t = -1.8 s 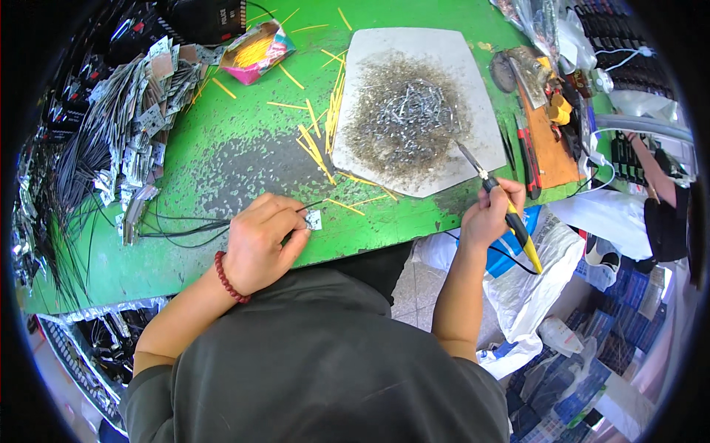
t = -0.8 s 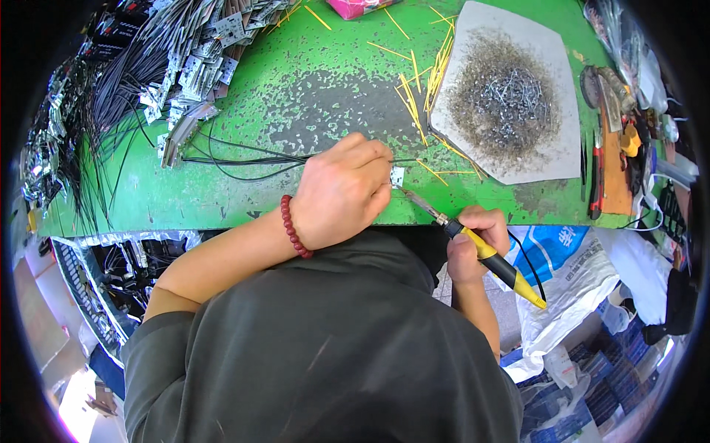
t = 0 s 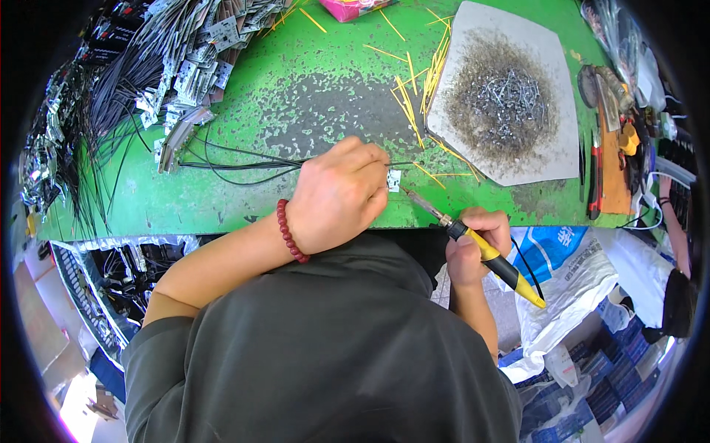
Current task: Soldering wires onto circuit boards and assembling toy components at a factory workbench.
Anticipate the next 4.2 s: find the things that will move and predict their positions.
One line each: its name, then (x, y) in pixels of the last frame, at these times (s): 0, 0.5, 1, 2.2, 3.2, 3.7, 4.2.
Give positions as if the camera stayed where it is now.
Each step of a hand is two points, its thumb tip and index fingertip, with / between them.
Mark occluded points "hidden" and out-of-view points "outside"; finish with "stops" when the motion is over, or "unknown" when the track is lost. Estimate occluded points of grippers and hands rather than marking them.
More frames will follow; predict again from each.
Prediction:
yellow and black soldering iron: (481, 247) (484, 245) hidden (478, 244) (451, 186) (452, 198) (444, 208)

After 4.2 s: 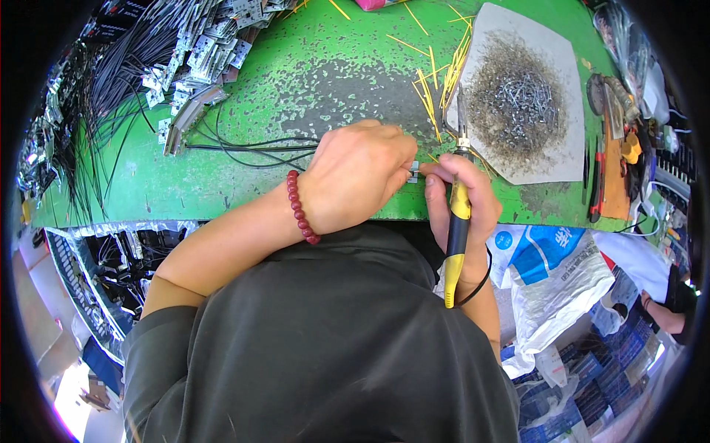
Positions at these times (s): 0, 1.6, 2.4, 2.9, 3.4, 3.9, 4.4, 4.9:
yellow and black soldering iron: (459, 202) (497, 235) (492, 238) (492, 240) (498, 238) (498, 236) (493, 236) (501, 232)
right hand: (431, 173)/(441, 156) (483, 224)/(488, 208) (470, 224)/(476, 213) (472, 230)/(480, 215) (484, 230)/(490, 214) (482, 226)/(489, 210) (471, 226)/(478, 211) (484, 218)/(492, 206)

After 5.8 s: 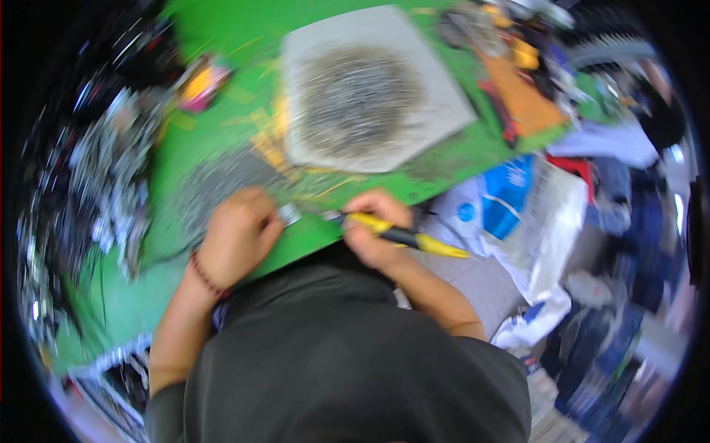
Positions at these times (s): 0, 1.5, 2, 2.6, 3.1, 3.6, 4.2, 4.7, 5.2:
yellow and black soldering iron: (382, 229) (478, 165) (484, 149) (481, 144) (476, 149) (387, 218) (385, 222) (390, 216) (370, 211)
thin black wires: (184, 250) (192, 252) (190, 252) (190, 251) (192, 253) (199, 246) (199, 246) (199, 246) hidden
right hand: (343, 224)/(346, 212) (456, 144)/(457, 137) (454, 125)/(460, 121) (452, 119)/(456, 116) (453, 127)/(454, 124) (362, 219)/(369, 206) (357, 224)/(364, 209) (365, 218)/(373, 200) (348, 217)/(353, 181)

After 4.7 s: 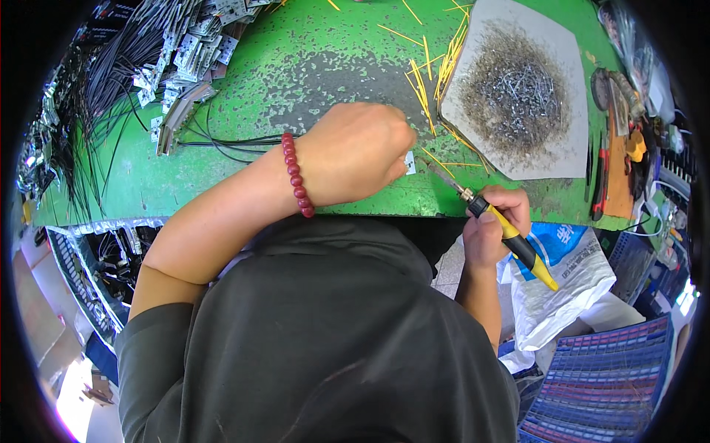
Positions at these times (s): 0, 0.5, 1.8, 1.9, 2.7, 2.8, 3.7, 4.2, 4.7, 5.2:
yellow and black soldering iron: (501, 224) (489, 209) (468, 192) (469, 188) (665, 161) (649, 151) (456, 4) (451, 170) (461, 163) (472, 167)
thin black wires: (266, 142) hidden (302, 136) (302, 136) (302, 136) (302, 136) (251, 136) (247, 142) stops
black plastic toy car shell: outside outside outside hidden (604, 62) (577, 48) (347, 25) (339, 36) stops
right hand: (483, 213)/(489, 197) (469, 203)/(486, 170) (441, 156)/(446, 144) (444, 155)/(449, 144) unknown

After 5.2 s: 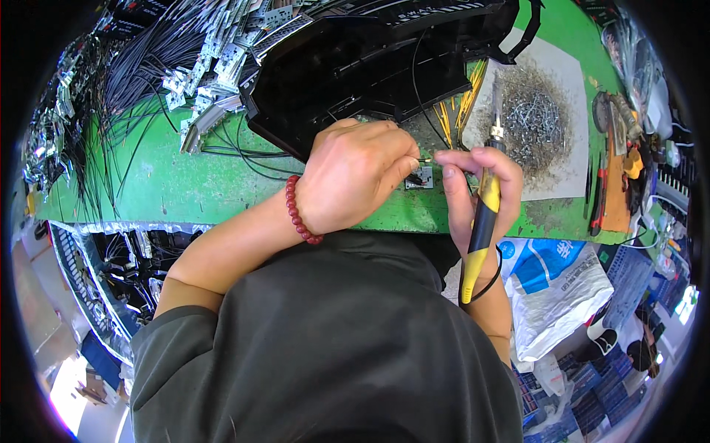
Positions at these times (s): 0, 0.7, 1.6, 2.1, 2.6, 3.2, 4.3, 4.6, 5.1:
yellow and black soldering iron: (488, 190) (470, 192) (473, 202) (470, 200) (478, 187) (476, 191) (457, 188) (450, 180) (526, 212)
thin black wires: (273, 157) (275, 156) (275, 156) (276, 156) (277, 157) (275, 156) (273, 165) (270, 168) (265, 172)
right hand: (444, 167)/(470, 152) (435, 168)/(440, 162) (438, 181)/(457, 172) (434, 175)/(446, 169) (426, 160)/(461, 143) (430, 153)/(461, 159) (429, 189)/(430, 168) (419, 183)/(430, 152) (515, 219)/(526, 170)

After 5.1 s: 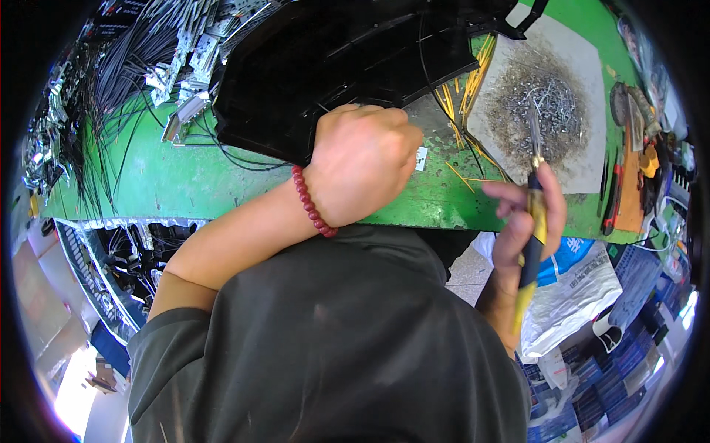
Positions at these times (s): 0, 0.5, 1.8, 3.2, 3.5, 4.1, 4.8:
yellow and black soldering iron: (535, 210) (591, 219) (563, 232) (495, 225) (495, 227) (489, 229) (461, 193)
right hand: (521, 219)/(537, 162) (584, 196)/(592, 187) (558, 219)/(559, 204) (475, 216)/(488, 198) (471, 223)/(487, 202) (464, 219)/(481, 199) (430, 169)/(442, 160)

